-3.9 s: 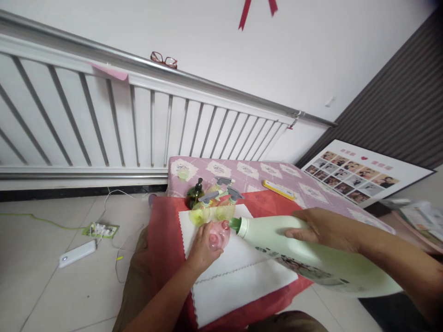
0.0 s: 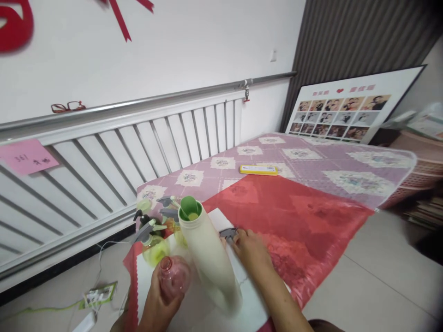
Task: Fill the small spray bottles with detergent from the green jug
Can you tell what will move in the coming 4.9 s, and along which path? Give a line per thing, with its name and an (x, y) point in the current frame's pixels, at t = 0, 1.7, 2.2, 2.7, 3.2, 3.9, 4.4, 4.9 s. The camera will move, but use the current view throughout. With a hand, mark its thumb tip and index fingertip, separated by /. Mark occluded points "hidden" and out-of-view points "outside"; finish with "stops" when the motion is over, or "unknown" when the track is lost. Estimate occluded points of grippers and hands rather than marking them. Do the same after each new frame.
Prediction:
small pink spray bottle: hidden (175, 292) (177, 292) (178, 293) (177, 294) (175, 294) (168, 302) (155, 302)
grey and pink trigger spray head: (230, 236) (207, 279) (166, 268) (173, 275) (166, 281) (165, 280) (158, 280) (164, 275)
right hand: (234, 239)/(234, 238) (174, 276)/(175, 260) (149, 277)/(155, 257) (157, 290)/(161, 266) (154, 294)/(155, 267) (153, 296)/(153, 273) (147, 286)/(160, 273) (151, 283)/(167, 272)

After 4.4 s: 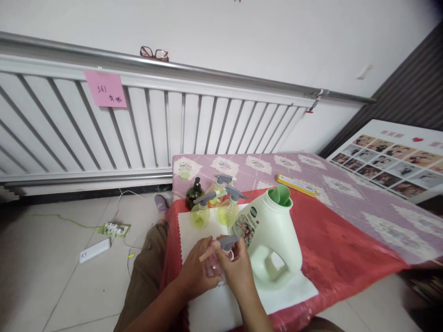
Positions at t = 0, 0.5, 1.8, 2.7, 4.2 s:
small pink spray bottle: (213, 262) (210, 258) (219, 256) stops
left hand: (216, 275)/(218, 242) (215, 270)/(208, 237) (227, 248)/(225, 242) (228, 251)/(225, 238) (225, 254)/(223, 240)
right hand: (216, 245)/(224, 239) (215, 243)/(225, 240) (225, 250)/(218, 241) (225, 253)/(220, 235) (223, 250)/(217, 232)

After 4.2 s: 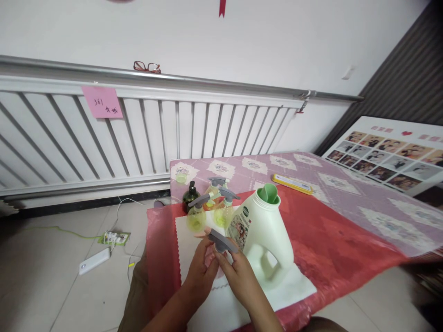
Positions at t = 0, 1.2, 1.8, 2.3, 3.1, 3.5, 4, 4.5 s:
left hand: (219, 254)/(218, 241) (221, 253)/(215, 239) (220, 254)/(214, 239) (220, 253)/(217, 241) (221, 255)/(215, 240) (222, 256)/(213, 238) stops
right hand: (216, 250)/(211, 233) (213, 247)/(219, 247) (216, 247)/(214, 243) (214, 247)/(215, 237) unknown

